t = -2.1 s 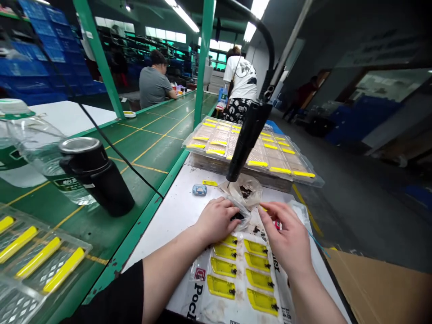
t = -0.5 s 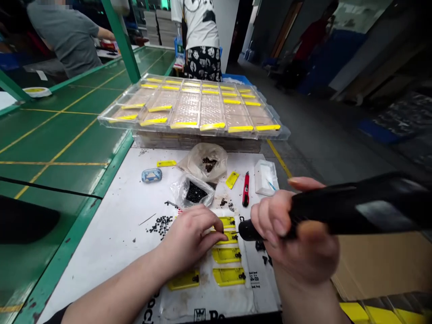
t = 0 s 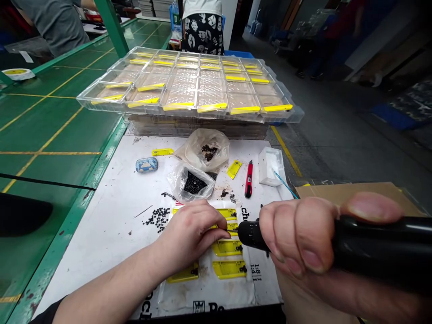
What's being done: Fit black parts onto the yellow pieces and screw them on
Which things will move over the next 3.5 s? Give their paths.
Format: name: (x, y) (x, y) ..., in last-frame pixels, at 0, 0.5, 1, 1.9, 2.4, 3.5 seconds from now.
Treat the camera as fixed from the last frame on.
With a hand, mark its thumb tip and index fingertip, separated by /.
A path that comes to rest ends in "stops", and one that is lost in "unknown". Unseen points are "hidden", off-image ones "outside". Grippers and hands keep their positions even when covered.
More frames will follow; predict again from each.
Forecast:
black electric screwdriver: (351, 245) (352, 252) (355, 245) (303, 170) (293, 167) (289, 174)
left hand: (230, 231)/(224, 232) (229, 230)/(225, 232) (228, 227)/(225, 232) (221, 214)/(217, 221) (223, 211)/(216, 221) (219, 211)/(215, 215)

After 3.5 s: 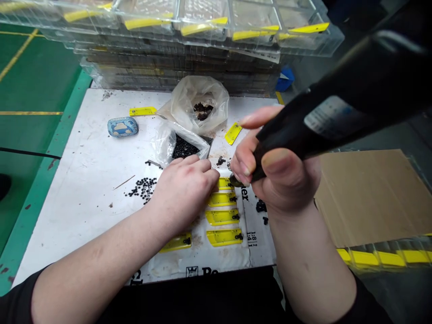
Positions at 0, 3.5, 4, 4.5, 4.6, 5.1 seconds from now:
black electric screwdriver: (314, 124) hidden hidden hidden (259, 160) (274, 152)

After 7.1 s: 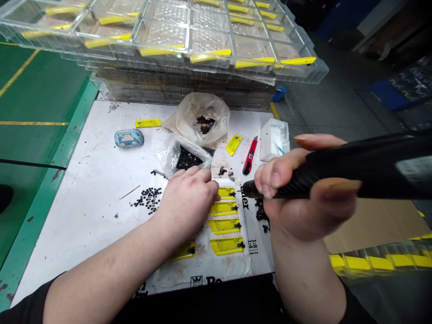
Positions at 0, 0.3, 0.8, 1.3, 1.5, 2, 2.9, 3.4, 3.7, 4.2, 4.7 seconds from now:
black electric screwdriver: (337, 173) (372, 180) (341, 186) (348, 190) (352, 190) (361, 194) hidden hidden hidden hidden hidden
left hand: (217, 193)/(209, 196) (219, 194)/(209, 189) (203, 180)/(196, 166) (202, 180)/(195, 165) (201, 180)/(195, 167) (200, 175)/(195, 159) (226, 215)/(247, 188) (227, 215)/(251, 190) (226, 215)/(250, 191) (230, 219)/(251, 193) (230, 215)/(233, 198)
right hand: (317, 181)/(297, 145) (321, 190)/(307, 150) (283, 190)/(290, 156) (285, 195)/(296, 159) (289, 194)/(299, 159) (294, 197)/(304, 161) unknown

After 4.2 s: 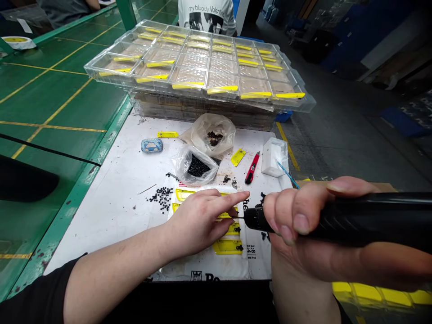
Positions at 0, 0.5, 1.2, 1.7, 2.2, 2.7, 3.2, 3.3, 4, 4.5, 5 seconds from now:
black electric screwdriver: (351, 220) (334, 193) (286, 178) (280, 180) (297, 202) (294, 205) stops
left hand: (231, 217)/(249, 195) (231, 216)/(234, 201) (223, 214)/(217, 212) (221, 213)/(215, 212) stops

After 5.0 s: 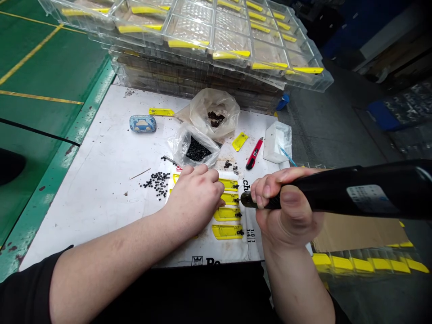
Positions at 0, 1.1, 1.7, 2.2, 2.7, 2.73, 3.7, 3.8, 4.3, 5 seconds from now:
black electric screwdriver: (324, 192) (307, 136) (318, 149) (319, 152) (329, 155) (336, 154) outside outside outside (367, 176)
left hand: (222, 201)/(212, 199) (221, 199)/(211, 197) (211, 171)/(202, 165) (208, 165)/(201, 152) (201, 154)/(207, 154) (204, 157)/(211, 156) (235, 197)/(251, 182) (235, 198)/(251, 183) (237, 201)/(254, 185) (227, 218)/(217, 216)
right hand: (282, 187)/(281, 185) (272, 153)/(268, 127) (274, 154)/(280, 138) (275, 159)/(284, 152) (284, 164)/(295, 138) (292, 164)/(300, 137) unknown

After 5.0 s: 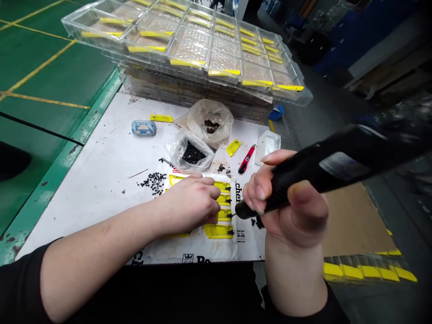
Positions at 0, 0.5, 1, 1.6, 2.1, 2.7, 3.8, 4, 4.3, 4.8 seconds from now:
black electric screwdriver: (314, 171) (288, 217) (269, 214) (266, 220) (275, 226) (274, 224) (285, 225) stops
left hand: (219, 218)/(209, 216) (219, 216)/(210, 216) (216, 212)/(210, 216) (215, 210)/(210, 215) (216, 207)/(209, 215) (214, 212)/(208, 215) (211, 209)/(207, 214) stops
right hand: (301, 188)/(269, 163) (299, 234)/(275, 189) (270, 223)/(262, 187) (276, 247)/(265, 199) (292, 260)/(275, 214) (276, 235)/(273, 209) (272, 228)/(270, 209) (272, 229)/(272, 209) (273, 228)/(272, 209) (269, 228)/(269, 213)

